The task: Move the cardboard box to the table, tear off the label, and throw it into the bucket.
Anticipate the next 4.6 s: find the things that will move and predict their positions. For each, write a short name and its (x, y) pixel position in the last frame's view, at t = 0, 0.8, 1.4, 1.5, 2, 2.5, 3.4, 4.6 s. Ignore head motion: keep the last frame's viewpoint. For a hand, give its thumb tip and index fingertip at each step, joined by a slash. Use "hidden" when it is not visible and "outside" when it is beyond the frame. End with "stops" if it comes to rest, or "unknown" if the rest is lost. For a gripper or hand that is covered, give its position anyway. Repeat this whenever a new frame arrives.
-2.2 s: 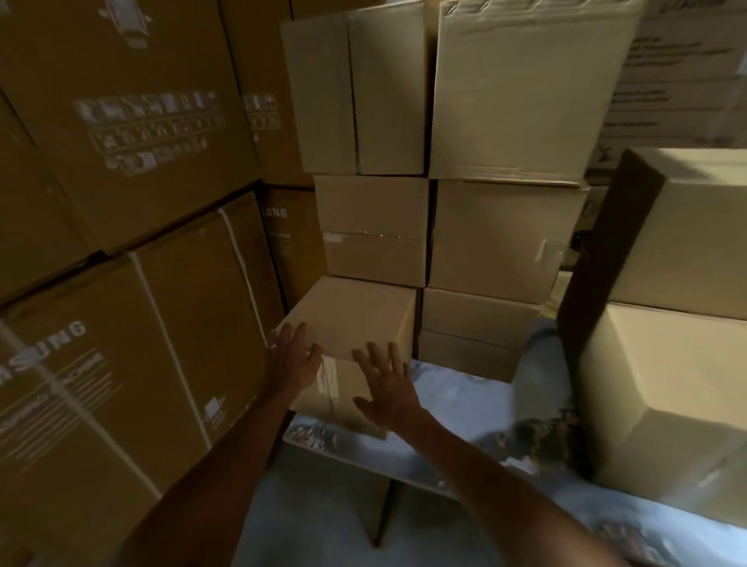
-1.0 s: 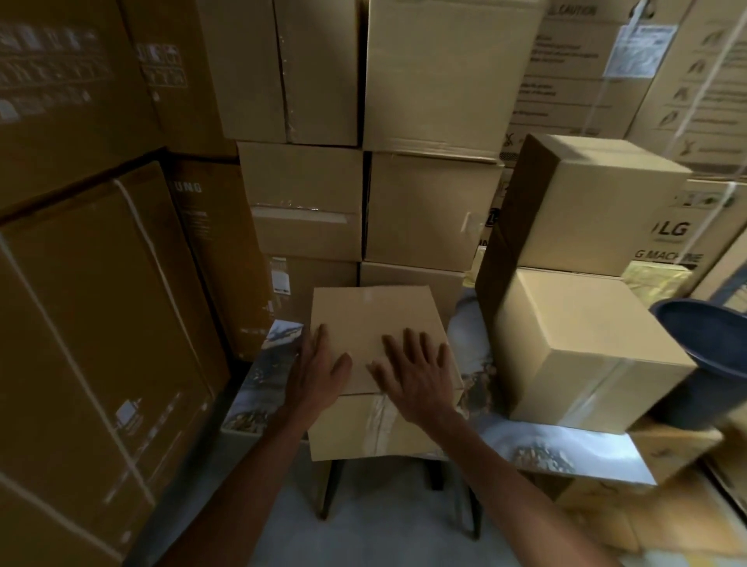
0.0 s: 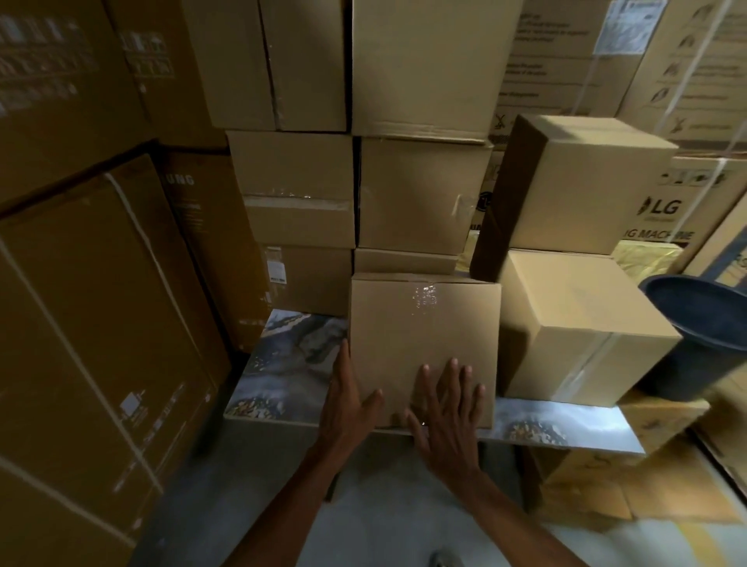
taped brown cardboard box: (424, 348) (420, 354) (449, 346) (455, 350) (452, 343) (453, 344) (426, 339) (435, 342)
left hand: (389, 389)/(345, 340) (406, 334)/(385, 313) (419, 376)/(378, 323) (417, 394)/(383, 337) (398, 396)/(377, 358) (419, 379)/(410, 351) (375, 362)/(380, 322) (438, 377)/(428, 336)
right hand: (411, 408)/(435, 373) (439, 328)/(449, 307) (418, 415)/(456, 369) (426, 416)/(460, 375) (447, 417)/(456, 388) (450, 350)/(455, 337) (424, 383)/(431, 326) (456, 380)/(445, 336)

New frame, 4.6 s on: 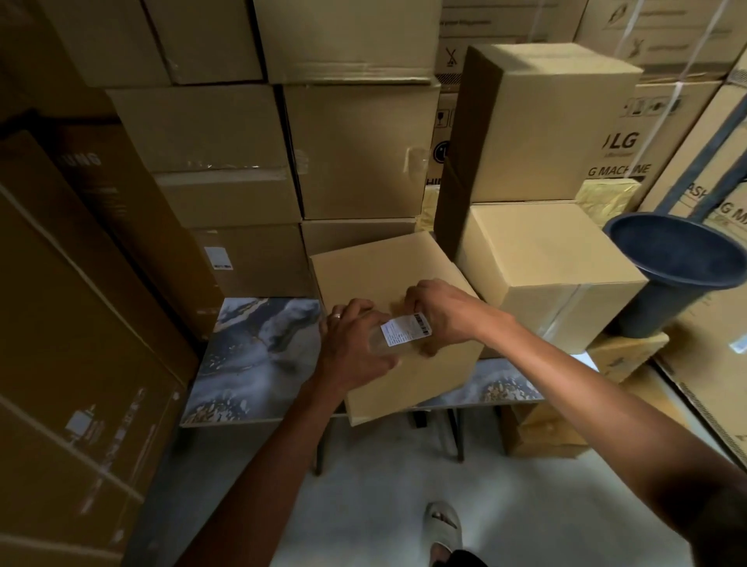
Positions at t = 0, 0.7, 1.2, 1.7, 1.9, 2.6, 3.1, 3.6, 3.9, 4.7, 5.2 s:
taped brown cardboard box: (397, 321) (379, 331) (373, 334) (397, 355) (393, 357) (397, 359) (395, 355) (396, 355) (394, 356) (392, 354) (398, 351)
white barcode label: (405, 329) (405, 329) (434, 327) (454, 316) (454, 314) (458, 324) (454, 314) (457, 311) (458, 312) (518, 318) (641, 251)
left hand: (403, 360)/(389, 315) (427, 368)/(398, 350) (397, 334)/(388, 302) (413, 334)/(407, 318) (413, 334)/(407, 317) (412, 334)/(406, 317) (411, 327)/(405, 311) (412, 327)/(405, 310) (412, 328)/(404, 311) (412, 329)/(405, 312) (442, 318)/(433, 303)
right hand: (424, 359)/(408, 312) (456, 351)/(432, 306) (440, 331)/(437, 303) (441, 313)/(462, 306) (421, 318)/(459, 316) (444, 302)/(458, 317) (447, 289)/(445, 297) (444, 290)/(447, 282) (457, 322)/(447, 275) (495, 320)/(502, 271) (564, 278)/(564, 255)

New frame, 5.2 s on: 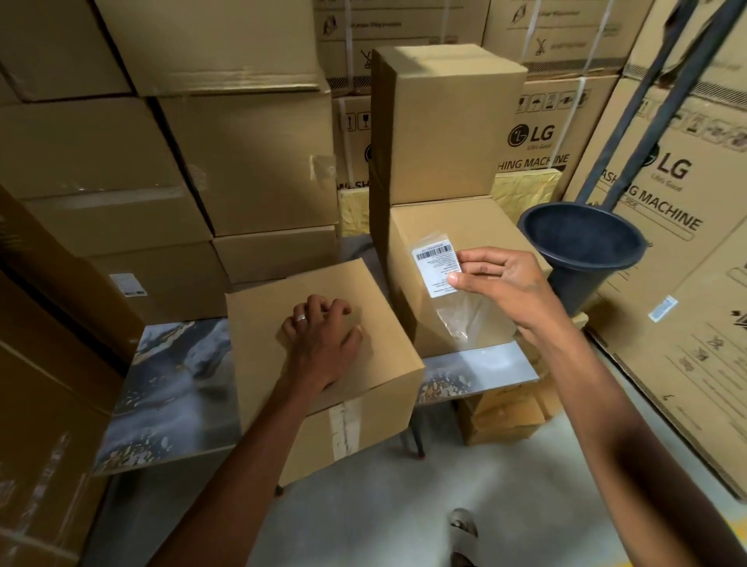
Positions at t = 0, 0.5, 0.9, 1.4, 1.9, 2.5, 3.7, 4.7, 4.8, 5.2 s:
taped brown cardboard box: (323, 365) (291, 358) (291, 358) (291, 358) (291, 358) (316, 367) (331, 300) (465, 153) (482, 158) (496, 179)
white barcode label: (438, 268) (560, 214) (575, 219) (569, 249) hidden hidden hidden hidden hidden hidden
left hand: (354, 329)/(346, 313) (481, 265)/(468, 254) (515, 259)/(504, 248) (513, 261)/(501, 254) (504, 258)/(495, 241) (362, 283)/(352, 266) (328, 281)/(288, 254) (488, 63)/(444, 39) (508, 63)/(462, 51) (524, 84)/(478, 87)
right hand: (452, 281)/(453, 257) (571, 217)/(573, 203) (584, 221)/(586, 217) (577, 245)/(573, 248) (555, 225)/(552, 221) (387, 298)/(380, 283) (360, 288)/(384, 213) (529, 82)/(541, 32) (543, 85)/(551, 41) (547, 96)/(549, 76)

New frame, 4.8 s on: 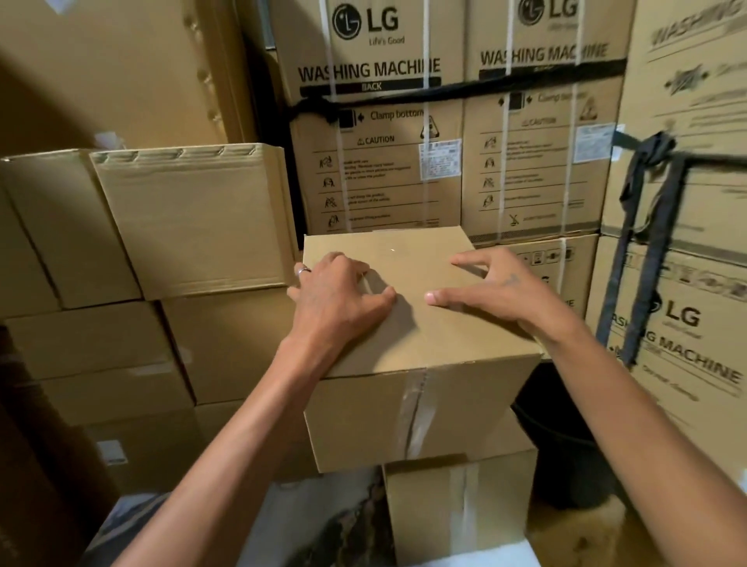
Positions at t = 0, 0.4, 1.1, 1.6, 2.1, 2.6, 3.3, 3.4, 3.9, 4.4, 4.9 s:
taped brown cardboard box: (414, 345) (446, 356) (454, 366) (469, 347) stops
plain brown cardboard box: (196, 220) (196, 220) (196, 220) (196, 220) (196, 220) (225, 228) (212, 209) (214, 210) (218, 229) (210, 247) (204, 337)
left hand: (396, 287)/(371, 271) (437, 287)/(411, 283) (425, 284)/(402, 273) (264, 271)/(263, 267) (149, 245)/(132, 214) (149, 168)/(140, 137) (110, 150)/(98, 125) (102, 150)/(61, 108) (114, 191)/(65, 153) (114, 218)/(69, 174) (99, 391)/(43, 315)
right hand: (427, 302)/(449, 257) (458, 296)/(474, 271) (451, 287)/(466, 267) (277, 288)/(289, 260) (199, 264)/(224, 221) (182, 184)/(208, 138) (181, 227)/(188, 157) (159, 217)/(186, 164) (202, 169)/(239, 132) (165, 222)/(230, 161) (134, 398)/(207, 295)

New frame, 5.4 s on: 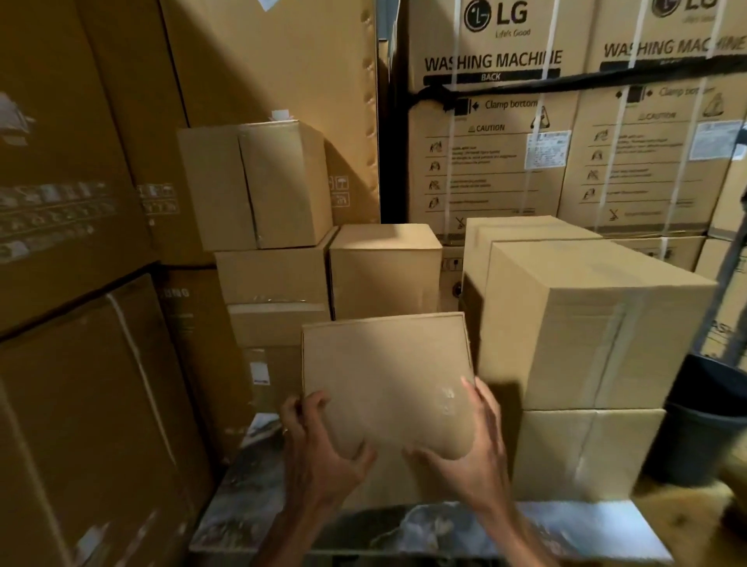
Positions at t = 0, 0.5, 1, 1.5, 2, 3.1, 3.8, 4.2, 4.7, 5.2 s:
plain brown cardboard box: (389, 403) (382, 459) (340, 436) (337, 435) (341, 439) (344, 441) (355, 434) (351, 431) stops
left hand: (378, 444)/(330, 394) (365, 511)/(320, 456) (319, 504)/(275, 464) (394, 488)/(387, 456) (314, 497)/(326, 469) (325, 509)/(324, 453) (338, 468)/(351, 425) (396, 425)/(408, 402) (399, 427)/(410, 416) (399, 429)/(413, 417)
right hand: (409, 453)/(465, 375) (418, 522)/(449, 456) (378, 559)/(394, 494) (415, 411)/(398, 386) (409, 448)/(390, 422) (417, 424)/(393, 416) (439, 449)/(414, 418) (405, 494)/(422, 477) (387, 502)/(429, 475) (394, 489)/(423, 478)

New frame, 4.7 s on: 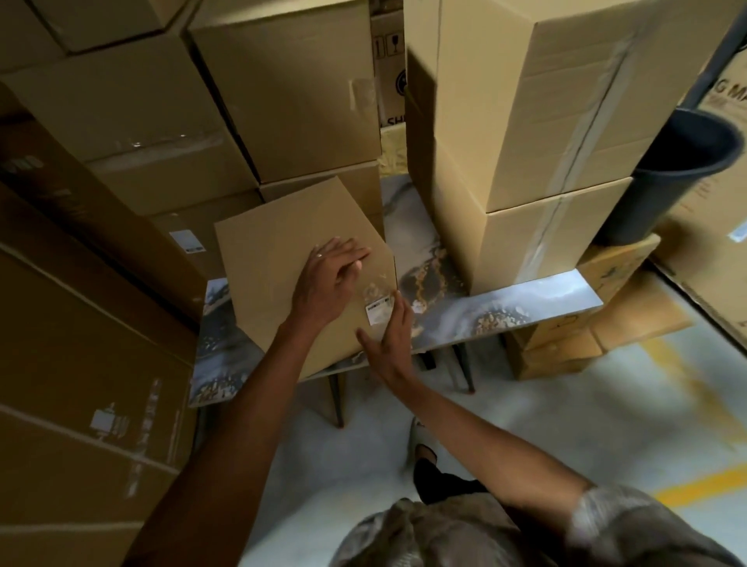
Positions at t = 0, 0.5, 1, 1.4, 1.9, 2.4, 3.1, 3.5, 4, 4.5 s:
white label with blue back: (379, 310) (381, 313) (383, 309) (378, 311) (371, 312) (377, 311) (397, 320) (401, 328) (412, 334) (442, 336)
left hand: (354, 262)/(364, 248) (355, 265)/(367, 248) (355, 264)/(366, 248) (357, 266)/(367, 249) (356, 265)/(367, 248) (361, 266)/(368, 249) (370, 276)/(366, 247) (372, 278)/(367, 247) stops
right hand: (358, 330)/(395, 297) (362, 318)/(389, 301) (365, 314)/(391, 299) (363, 313)/(386, 303) (367, 313)/(373, 304) (367, 311)/(378, 315) (388, 332)/(400, 320) (395, 331)/(419, 316) (403, 338)/(426, 327) (442, 340)/(457, 337)

